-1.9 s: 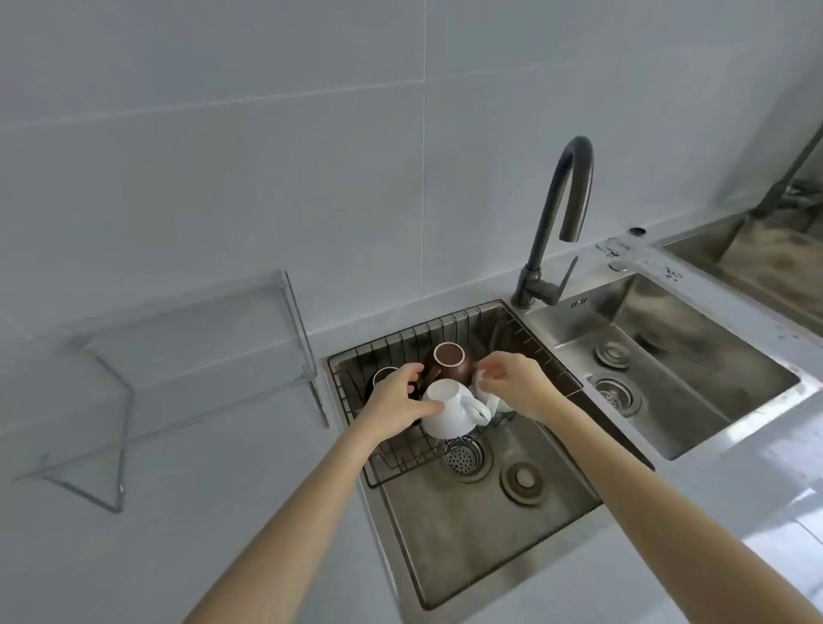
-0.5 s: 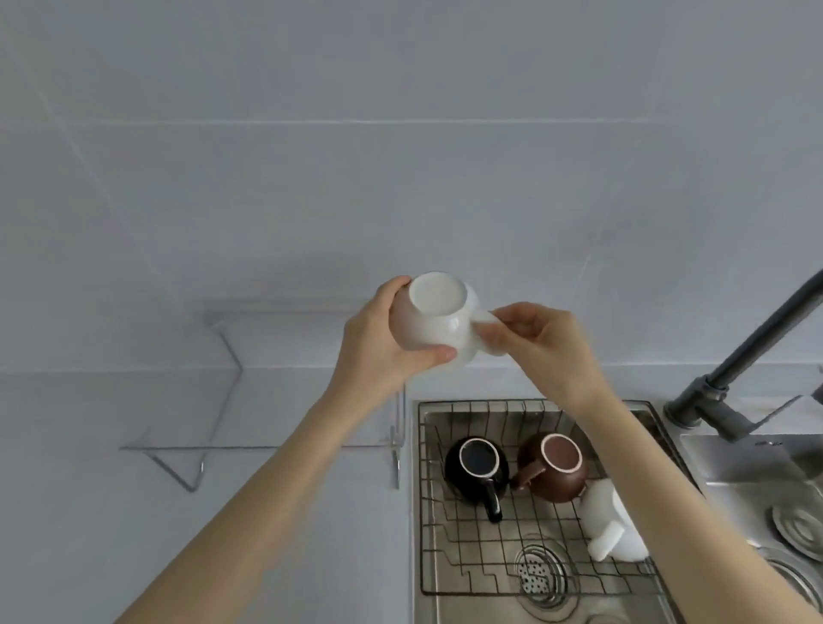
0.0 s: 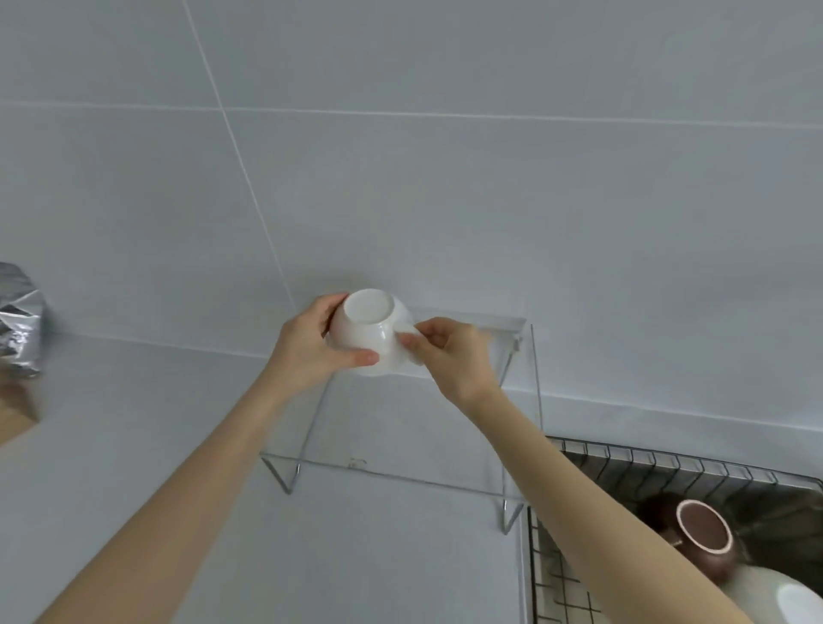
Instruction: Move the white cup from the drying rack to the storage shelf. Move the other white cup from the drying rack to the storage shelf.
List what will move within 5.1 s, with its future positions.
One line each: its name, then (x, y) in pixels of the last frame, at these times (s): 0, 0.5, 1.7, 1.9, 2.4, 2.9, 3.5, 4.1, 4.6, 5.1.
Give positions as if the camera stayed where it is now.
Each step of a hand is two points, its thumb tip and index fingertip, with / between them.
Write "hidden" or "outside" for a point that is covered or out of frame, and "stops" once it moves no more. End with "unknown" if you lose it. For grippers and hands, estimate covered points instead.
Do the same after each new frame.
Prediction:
small white cup: (373, 332) (331, 329) stops
large white cup: (775, 600) (775, 600) (775, 600) (790, 618) (774, 614) (770, 535) (372, 395) (310, 393) stops
left hand: (382, 362)/(361, 301) (333, 352)/(324, 300) outside/(749, 583) outside outside (775, 586)/(760, 559) (364, 460)/(362, 452) (312, 431)/(308, 446) stops
right hand: (400, 333)/(404, 340) (352, 328)/(357, 333) outside/(815, 542) outside/(790, 559) outside/(776, 560) (820, 615)/(776, 460) (402, 457)/(360, 339) (341, 420)/(287, 350) (343, 415)/(283, 354) (337, 408)/(291, 337)

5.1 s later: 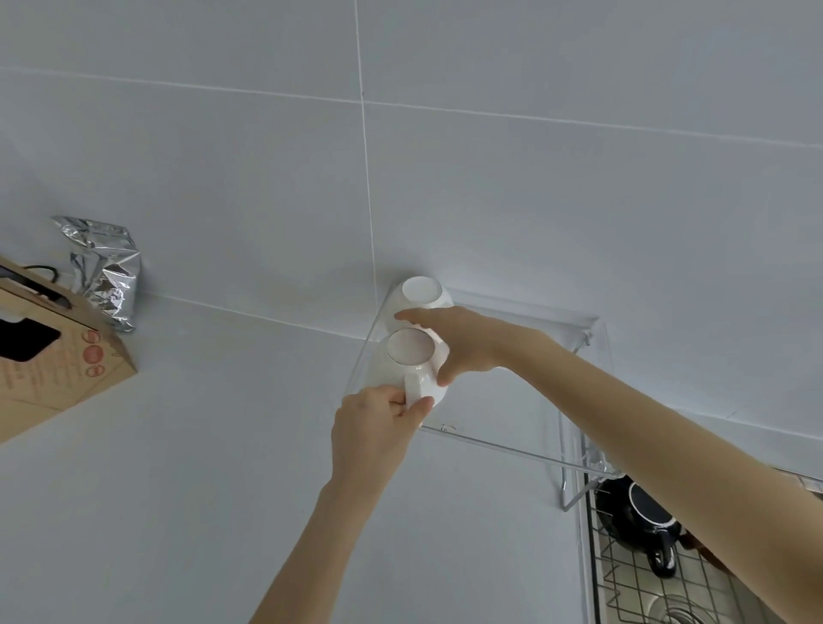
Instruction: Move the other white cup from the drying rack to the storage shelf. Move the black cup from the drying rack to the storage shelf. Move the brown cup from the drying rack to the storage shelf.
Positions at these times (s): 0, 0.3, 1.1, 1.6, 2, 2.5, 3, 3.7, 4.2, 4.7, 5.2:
black cup: (638, 515) (638, 515) (647, 514) (647, 513) (719, 432) (569, 331) (545, 337) stops
brown cup: (711, 555) (711, 555) (711, 555) (711, 555) (711, 555) (711, 555) (711, 555) (711, 555) (727, 539) (725, 543) (755, 520)
left hand: (428, 396)/(413, 408) (498, 402)/(474, 360) (642, 539)/(645, 463) (662, 555)/(641, 471) (773, 479)/(724, 390) (600, 360)/(579, 305) (573, 358)/(556, 314) (774, 522)/(761, 499) (746, 524)/(786, 512) (715, 518)/(782, 522) (759, 532)/(800, 482)
right hand: (441, 380)/(399, 312) (587, 346)/(567, 326) (686, 550)/(687, 535) (683, 544)/(679, 553) (797, 467)/(780, 458) (622, 344)/(611, 343) (593, 338)/(584, 344) (811, 500)/(802, 495) (720, 554)/(710, 551) (712, 535)/(712, 534) (770, 554)/(759, 544)

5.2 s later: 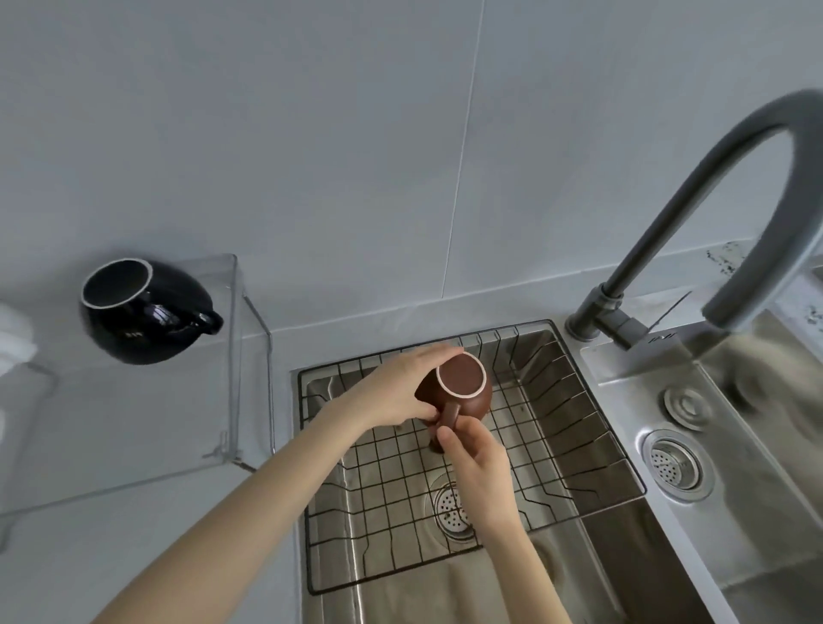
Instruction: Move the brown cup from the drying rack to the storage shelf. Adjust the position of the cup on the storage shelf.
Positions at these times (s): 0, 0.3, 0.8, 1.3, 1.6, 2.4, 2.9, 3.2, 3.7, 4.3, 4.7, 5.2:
brown cup: (457, 389) (364, 354) (46, 414) (53, 425) (68, 425) outside outside outside outside outside outside (70, 428)
left hand: (434, 412)/(462, 345) (370, 406)/(346, 288) (96, 458)/(7, 373) (108, 448)/(37, 398) (119, 443)/(42, 398) outside outside outside outside outside outside (51, 477)/(63, 369)
right hand: (440, 432)/(431, 426) (379, 425)/(360, 422) (125, 447)/(123, 453) (111, 445)/(112, 456) (132, 441)/(122, 453) (28, 444)/outside outside outside outside outside (5, 431)/outside (148, 426)/(140, 411)

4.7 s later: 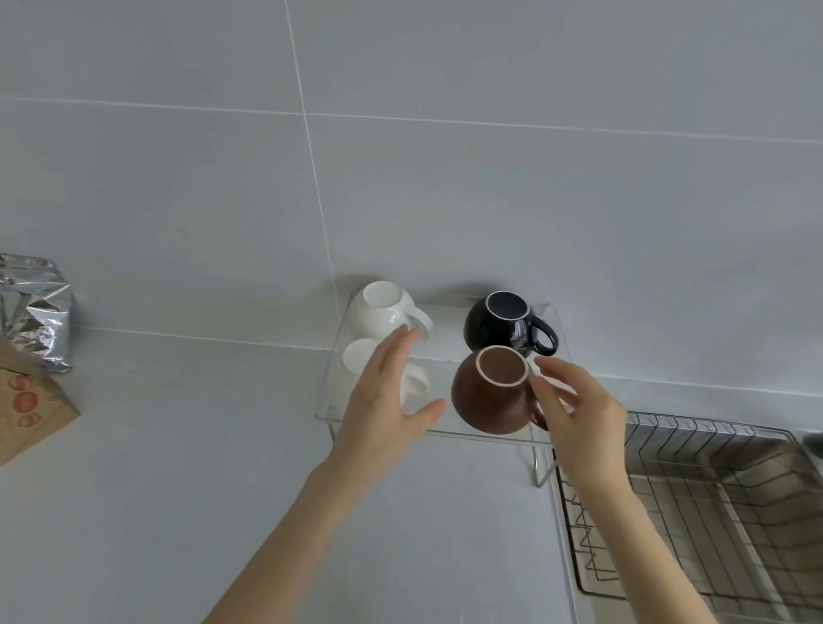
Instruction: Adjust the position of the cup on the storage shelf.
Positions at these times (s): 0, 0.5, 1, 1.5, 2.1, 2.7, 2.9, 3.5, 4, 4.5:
brown cup: (494, 389) (513, 390) (514, 396) (505, 403) stops
left hand: (445, 398)/(416, 324) (516, 416)/(515, 353) (538, 418)/(512, 361) (487, 328)/(478, 300) (510, 341)/(502, 310) (493, 334)/(480, 293) (411, 298)/(400, 273) (399, 329)/(390, 290) (398, 325)/(384, 301) (394, 325)/(383, 292)
right hand: (532, 378)/(528, 359) (563, 405)/(555, 394) (569, 399)/(562, 379) (590, 340)/(580, 326) (559, 329)/(550, 315) (545, 314)/(544, 293) (486, 294)/(477, 287) (435, 315)/(432, 317) (442, 313)/(449, 319) (437, 325)/(434, 307)

